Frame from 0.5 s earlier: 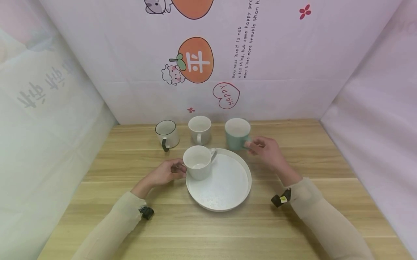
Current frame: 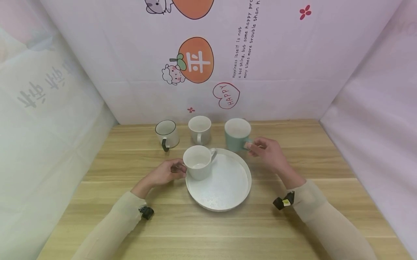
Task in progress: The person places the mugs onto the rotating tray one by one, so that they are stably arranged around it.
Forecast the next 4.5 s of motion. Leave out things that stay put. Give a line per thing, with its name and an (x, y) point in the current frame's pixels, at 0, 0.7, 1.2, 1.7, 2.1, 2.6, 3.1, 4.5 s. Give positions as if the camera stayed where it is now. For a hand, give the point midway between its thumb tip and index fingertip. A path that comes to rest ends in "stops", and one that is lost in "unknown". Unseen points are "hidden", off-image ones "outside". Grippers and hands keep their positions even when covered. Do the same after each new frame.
teal mug: (238, 134) (236, 139) (234, 144) (230, 150) (229, 152) (227, 153) (225, 155) (223, 153)
right hand: (252, 146) (252, 150) (251, 154) (248, 161) (247, 163) (244, 164) (243, 166) (242, 157)

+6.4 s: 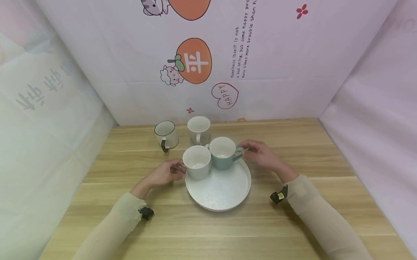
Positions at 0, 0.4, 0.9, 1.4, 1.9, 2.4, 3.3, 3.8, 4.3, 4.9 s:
left hand: (191, 172) (191, 172) (190, 172) (188, 169) (184, 164) (179, 159) (169, 152) (164, 150) (164, 147) (165, 146)
right hand: (243, 150) (244, 150) (246, 151) (249, 151) (251, 153) (251, 155) (249, 160) (248, 161) (247, 161) (249, 165)

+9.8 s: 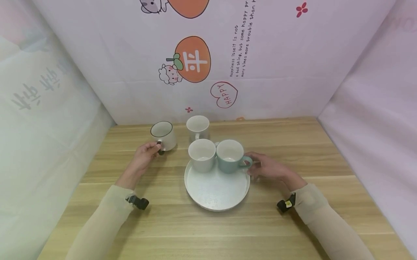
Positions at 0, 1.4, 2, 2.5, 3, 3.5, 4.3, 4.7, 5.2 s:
white mug with black rim and handle: (164, 136) (163, 138) (164, 140) (167, 141) (171, 143) (180, 146) (200, 154) (212, 159) (222, 166)
left hand: (165, 146) (163, 151) (163, 154) (164, 157) (166, 160) (175, 164) (192, 174) (204, 179) (212, 186)

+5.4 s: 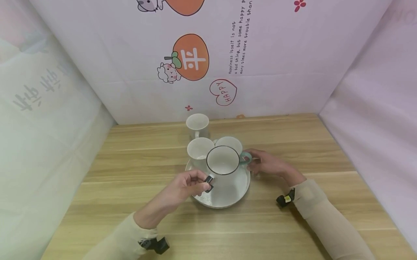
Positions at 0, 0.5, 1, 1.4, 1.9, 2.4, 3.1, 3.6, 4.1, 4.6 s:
white mug with black rim and handle: (223, 166) (227, 171) (229, 176) (231, 179) (231, 179) stops
left hand: (213, 186) (218, 190) (220, 193) (221, 194) (223, 195) (219, 195) (223, 199) (227, 201) (227, 201) (220, 194)

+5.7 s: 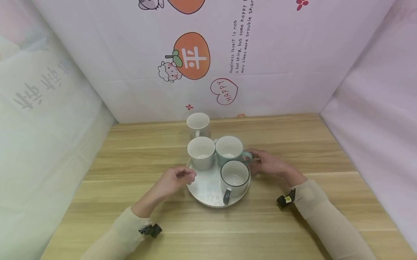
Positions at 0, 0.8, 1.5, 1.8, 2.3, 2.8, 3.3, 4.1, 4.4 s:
left hand: (199, 177) (187, 163) (184, 154) (185, 149) (187, 144) (191, 139) (196, 138) (200, 137) (196, 137)

